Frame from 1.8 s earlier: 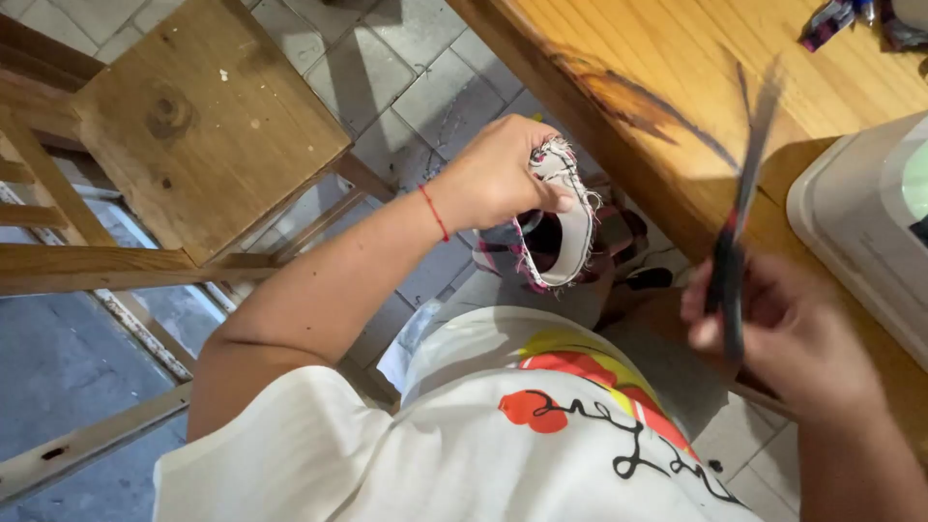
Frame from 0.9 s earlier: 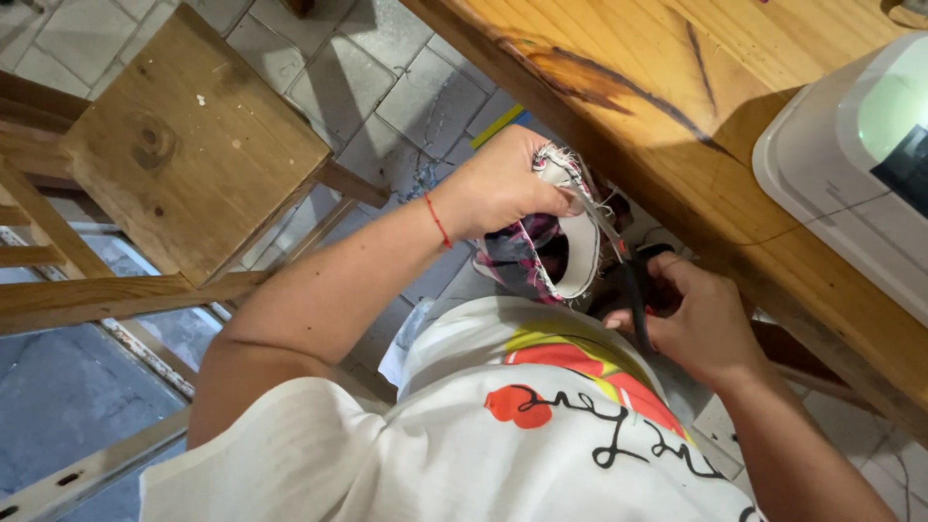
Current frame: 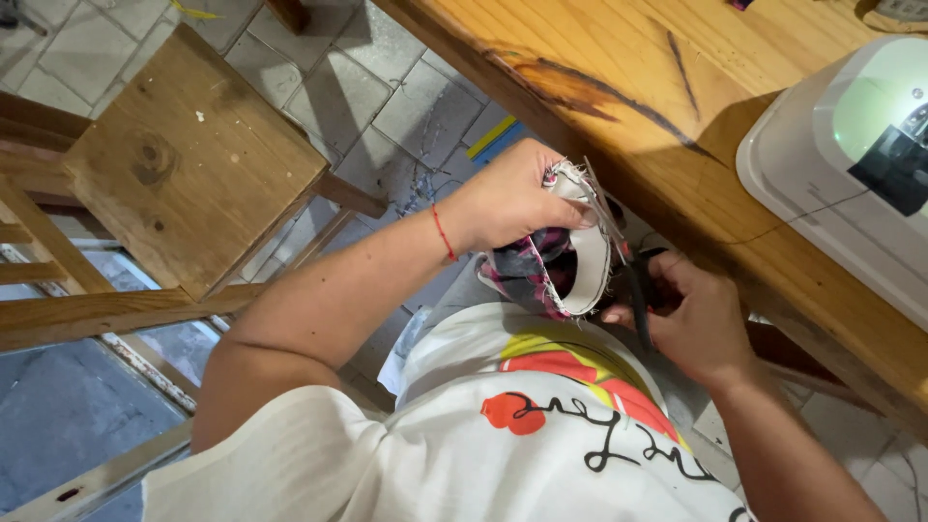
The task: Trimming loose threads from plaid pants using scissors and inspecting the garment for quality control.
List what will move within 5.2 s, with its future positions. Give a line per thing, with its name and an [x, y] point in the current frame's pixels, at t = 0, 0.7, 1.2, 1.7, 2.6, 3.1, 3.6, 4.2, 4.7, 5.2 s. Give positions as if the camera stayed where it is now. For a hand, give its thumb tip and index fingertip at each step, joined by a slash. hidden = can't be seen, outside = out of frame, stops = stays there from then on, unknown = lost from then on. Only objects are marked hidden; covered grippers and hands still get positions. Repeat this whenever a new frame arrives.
black and red scissors: [626, 254] [639, 263] [638, 260] [658, 225] [789, 195] [747, 202] [725, 220] [670, 279] [675, 278] [665, 270]
pink plaid pants: [548, 258] [545, 267] [547, 267] [551, 268] [560, 244] [590, 254] [589, 263] [590, 266] stops
left hand: [589, 222]/[589, 211] [600, 237]/[573, 235] [603, 240]/[591, 243] [621, 239]/[616, 217] [527, 185]/[599, 185] [629, 207]/[624, 207] [644, 239]/[633, 224] [634, 232]/[622, 227] [640, 237]/[606, 234] [640, 248]/[599, 231]
right hand: [603, 315]/[639, 287] [626, 333]/[654, 292] [621, 326]/[646, 302] [604, 293]/[620, 244] [659, 244]/[684, 236] [641, 248]/[661, 247] [637, 266]/[667, 259] [647, 348]/[674, 310] [650, 328]/[688, 329] [641, 328]/[682, 326]

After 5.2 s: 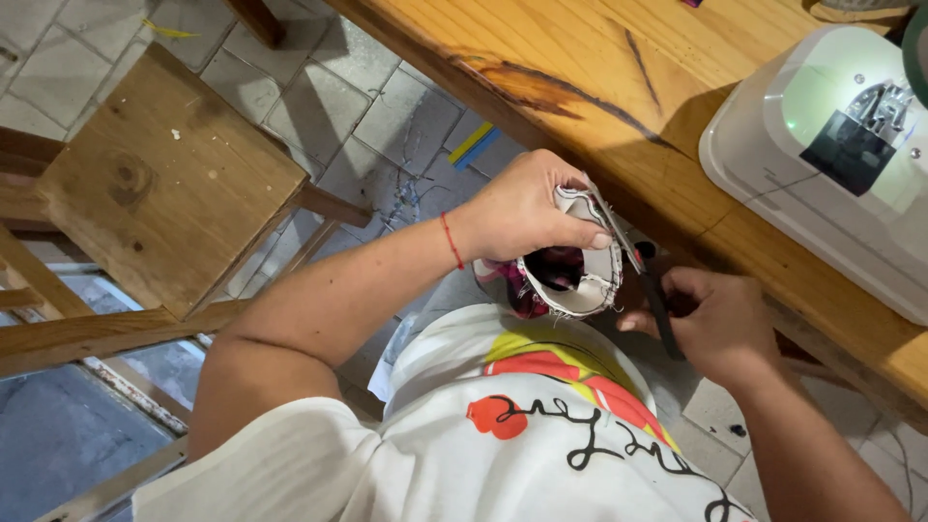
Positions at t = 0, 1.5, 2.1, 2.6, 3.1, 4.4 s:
black and red scissors: [638, 261] [718, 174] [697, 179] [671, 165] [752, 161] [621, 294]
pink plaid pants: [558, 265] [550, 235] [541, 251] [546, 260] [563, 221] [535, 238]
left hand: [607, 240]/[566, 226] [534, 164]/[560, 156] [583, 200]/[586, 204] [571, 183]/[543, 118] [496, 188]/[509, 178] [570, 191]/[560, 191]
right hand: [618, 320]/[657, 315] [636, 236]/[641, 210] [602, 241]/[646, 192] [580, 232]/[603, 216] [629, 218]/[655, 206] [602, 357]/[637, 347]

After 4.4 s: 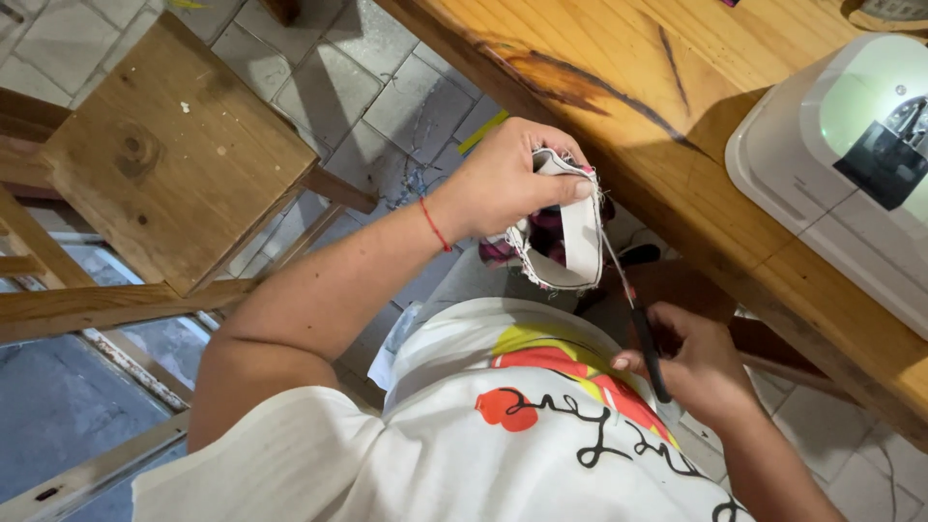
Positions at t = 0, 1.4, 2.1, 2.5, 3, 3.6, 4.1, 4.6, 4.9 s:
black and red scissors: [632, 297] [632, 255] [635, 257] [716, 185] [784, 171] [740, 113] [669, 8] stops
pink plaid pants: [554, 236] [564, 254] [565, 254] [590, 261] [591, 225] [590, 209] [578, 209] [623, 326] [603, 315]
left hand: [593, 190]/[583, 189] [605, 218]/[618, 210] [601, 223]/[603, 216] [613, 239]/[631, 151] [529, 183]/[575, 188] [557, 186]/[558, 206] [542, 166]/[535, 199] [649, 374]/[650, 327] [718, 287]/[728, 244]
right hand: [610, 359]/[645, 351] [604, 312]/[637, 290] [602, 313]/[632, 309] [611, 240]/[638, 223] [683, 227]/[696, 231] [662, 213]/[694, 200] [706, 85]/[690, 83] [600, 339]/[634, 339] [667, 412]/[623, 369]

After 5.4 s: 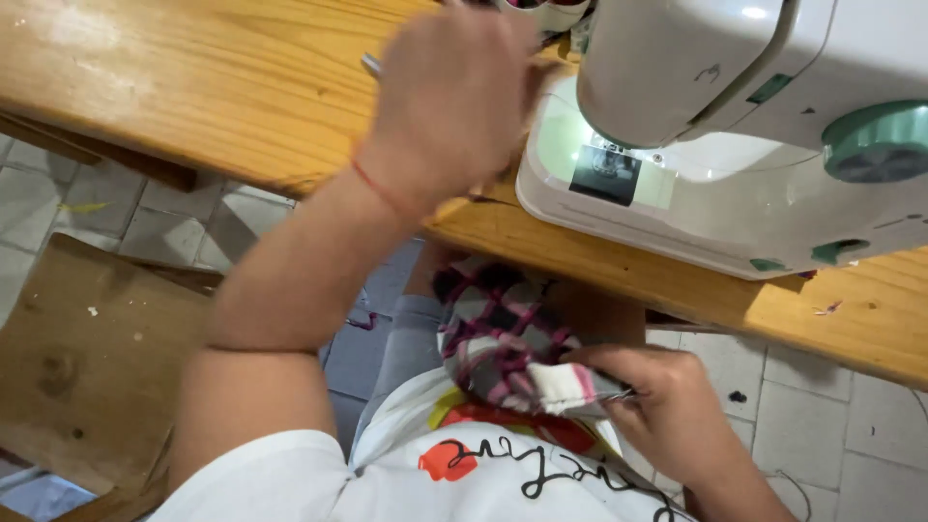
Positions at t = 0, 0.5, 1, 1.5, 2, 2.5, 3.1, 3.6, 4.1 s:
pink plaid pants: [508, 341] [537, 332] [595, 335] [458, 282] [451, 294] [370, 268] [260, 307] [228, 224] hidden
left hand: [523, 56]/[503, 71] [607, 78]/[580, 91] [590, 362]/[580, 295] [357, 231]/[384, 213] [461, 264]/[403, 245] [265, 180]/[221, 183] [66, 350]/outside outside unknown
right hand: [611, 398]/[574, 361] [630, 358]/[569, 297] [614, 274]/[621, 256] [572, 265]/[561, 229] [534, 302]/[546, 277] [424, 219]/[423, 169] [468, 299]/[472, 257] [350, 114]/[343, 60] unknown

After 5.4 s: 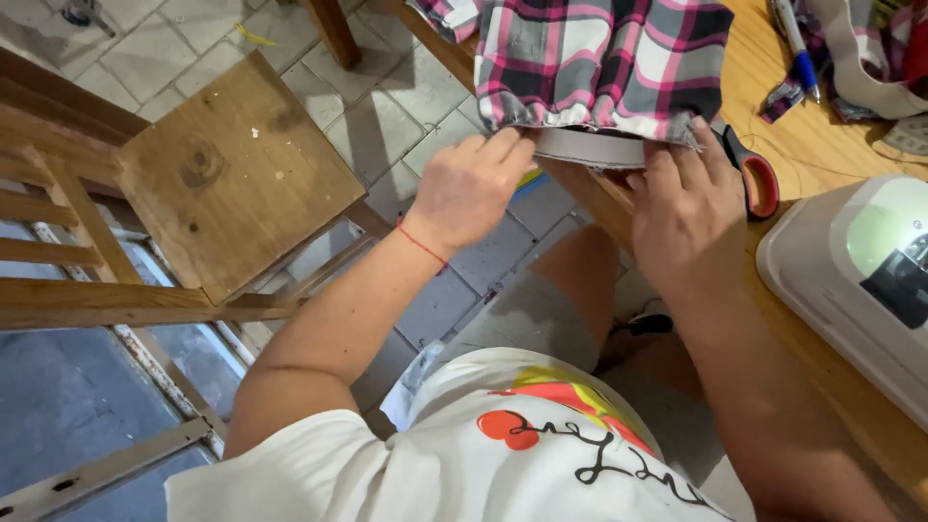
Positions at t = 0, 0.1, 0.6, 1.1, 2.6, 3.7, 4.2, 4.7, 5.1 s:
pink plaid pants: [597, 70] [599, 73] [604, 59] [599, 133] [612, 155] [630, 166] [677, 227] [681, 247] [683, 263]
left hand: [533, 160]/[519, 157] [534, 153]/[531, 169] [548, 111]/[561, 128] [612, 114]/[593, 123] [661, 138]/[649, 141] [560, 37]/outside [677, 136]/[731, 121] [694, 133]/[664, 155] [699, 145]/[686, 160]
right hand: [636, 178]/[651, 147] [625, 186]/[639, 151] [606, 137]/[599, 138] [631, 114]/[638, 111] [688, 125]/[675, 150] [727, 150]/[736, 167] [718, 160]/[727, 181] [732, 193]/[727, 207] [727, 209]/[732, 229]

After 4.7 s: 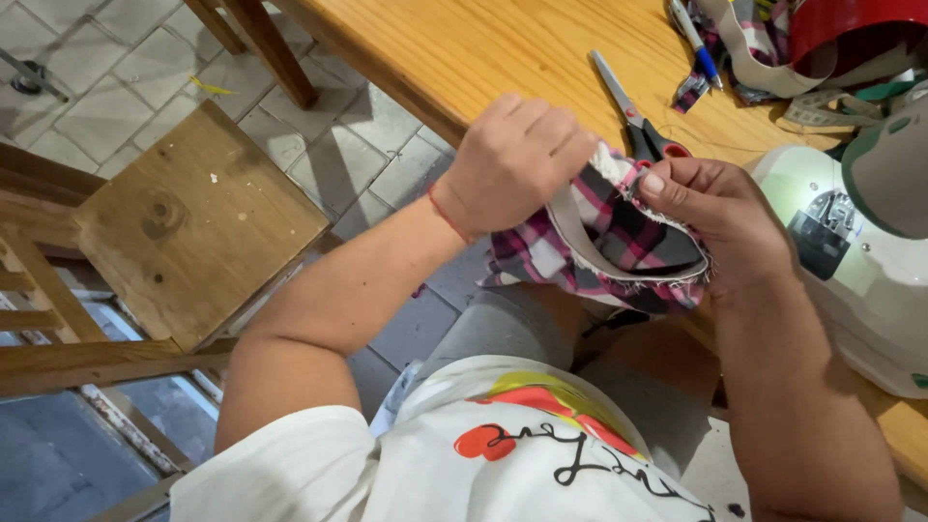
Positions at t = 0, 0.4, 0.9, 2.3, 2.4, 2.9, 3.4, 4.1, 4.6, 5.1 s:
pink plaid pants: [602, 239] [605, 253] [606, 259] [564, 171] [563, 161] outside [525, 77] [521, 93] [504, 73] [483, 70]
left hand: [590, 136]/[571, 158] [594, 146]/[588, 160] [629, 233]/[641, 175] unknown
right hand: [639, 185]/[638, 198] [637, 200]/[645, 218] [628, 195]/[632, 212] [633, 152]/[614, 146] [635, 146]/[613, 135] [622, 105]/[653, 42] [612, 132]/[564, 103] [542, 64]/[534, 64] outside [528, 67]/[513, 48]

